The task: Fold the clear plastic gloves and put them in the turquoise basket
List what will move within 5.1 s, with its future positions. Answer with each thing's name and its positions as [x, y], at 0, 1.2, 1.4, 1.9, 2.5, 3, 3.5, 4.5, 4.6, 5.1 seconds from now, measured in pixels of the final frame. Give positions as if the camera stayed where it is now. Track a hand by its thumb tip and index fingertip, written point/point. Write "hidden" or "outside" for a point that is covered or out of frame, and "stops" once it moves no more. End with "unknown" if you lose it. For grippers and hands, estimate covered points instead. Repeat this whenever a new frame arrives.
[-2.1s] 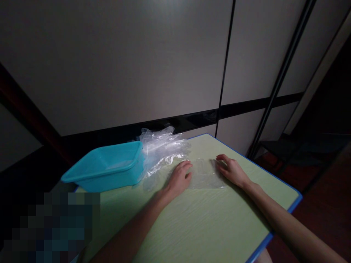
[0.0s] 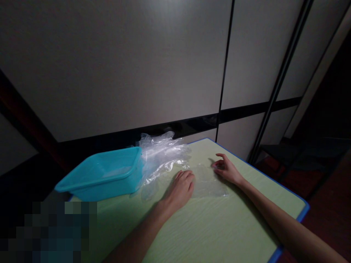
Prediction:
clear plastic glove: [205, 181] [204, 182] [206, 183] [207, 183] [208, 182] [205, 183] [208, 181] [206, 203] [207, 200] [202, 204]
left hand: [192, 183]/[198, 181] [199, 190]/[199, 174] [199, 190]/[199, 175] [190, 193]/[198, 188] [191, 199]/[198, 189] [193, 203]/[199, 191] [189, 192]/[195, 195] [191, 177]/[191, 178] [194, 170]/[195, 170] [177, 195]/[180, 195]
right hand: [217, 169]/[215, 155] [212, 188]/[207, 171] [218, 187]/[212, 170] [236, 200]/[230, 200] [232, 197]/[228, 199] [229, 192]/[223, 196] [230, 186]/[227, 190] [220, 193]/[227, 196] [223, 193]/[229, 197] [209, 187]/[198, 178]

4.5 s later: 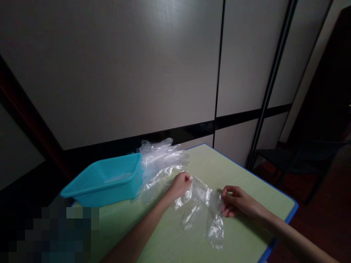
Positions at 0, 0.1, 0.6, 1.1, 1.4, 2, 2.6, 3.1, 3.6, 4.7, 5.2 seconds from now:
clear plastic glove: [204, 206] [205, 202] [201, 207] [200, 208] [200, 207] [196, 202] [197, 202] [197, 200] [200, 200] [197, 198] [195, 199]
left hand: [190, 181]/[189, 182] [192, 174]/[193, 174] [177, 198]/[180, 198] [178, 209]/[186, 202] [178, 208]/[185, 202] [183, 204]/[185, 194] [183, 207]/[186, 195] [189, 206]/[185, 188] [213, 204]/[199, 181] unknown
right hand: [217, 194]/[223, 198] [219, 195]/[225, 199] [207, 190]/[197, 181] [206, 197]/[196, 180] [206, 197]/[197, 179] [204, 193]/[201, 177] [205, 196]/[199, 177] [204, 188]/[199, 174] [201, 193]/[196, 179] [203, 192]/[200, 176] [200, 193]/[195, 176]

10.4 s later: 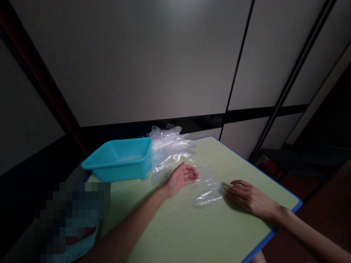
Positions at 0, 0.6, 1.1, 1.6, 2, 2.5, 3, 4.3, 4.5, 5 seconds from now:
clear plastic glove: [206, 186] [205, 187] [205, 186] [203, 185] [200, 185] [204, 186] [204, 185] [200, 185] [200, 186] [197, 172]
left hand: [185, 162]/[195, 170] [178, 157]/[188, 164] [199, 176]/[199, 170] [212, 195]/[201, 171] [200, 197]/[192, 170] [187, 171]/[189, 168] [186, 170]/[188, 168] [187, 171]/[189, 171] [187, 172]/[189, 170] [184, 174]/[185, 168]
right hand: [233, 199]/[226, 197] [233, 188]/[225, 186] [205, 182]/[204, 166] [205, 182]/[204, 166] [205, 182]/[203, 165] [219, 173]/[217, 178] [233, 194]/[231, 197] [222, 185]/[213, 185] [222, 184]/[213, 185] [210, 169]/[214, 174]

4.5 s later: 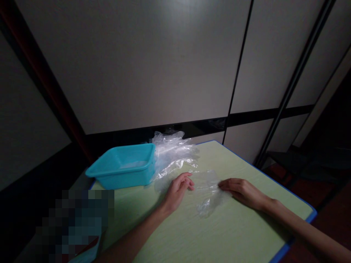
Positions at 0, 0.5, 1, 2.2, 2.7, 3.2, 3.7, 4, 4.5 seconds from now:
clear plastic glove: [205, 193] [201, 178] [200, 177] [202, 187] stops
left hand: [191, 179]/[193, 176] [188, 180]/[188, 174] [187, 177]/[183, 171] [203, 203]/[210, 188] [212, 221]/[216, 194] unknown
right hand: [228, 191]/[219, 192] [215, 174]/[219, 180] [216, 174]/[212, 170] [228, 195]/[223, 198] [224, 201]/[217, 197] [224, 200]/[219, 197] [224, 201]/[216, 195] stops

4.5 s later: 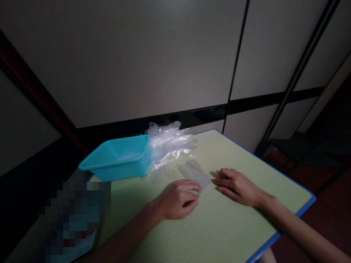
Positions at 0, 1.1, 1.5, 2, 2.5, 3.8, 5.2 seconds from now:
left hand: [197, 202]/[200, 204] [194, 193]/[203, 190] [195, 192]/[203, 191] [195, 192]/[203, 191] [195, 194]/[205, 192] [181, 177]/[185, 175] [210, 226]/[212, 192]
right hand: [219, 189]/[212, 184] [215, 204]/[203, 192] [215, 211]/[201, 196] [219, 202]/[205, 191] [223, 191]/[213, 186] [221, 191]/[213, 189] [197, 171]/[189, 181]

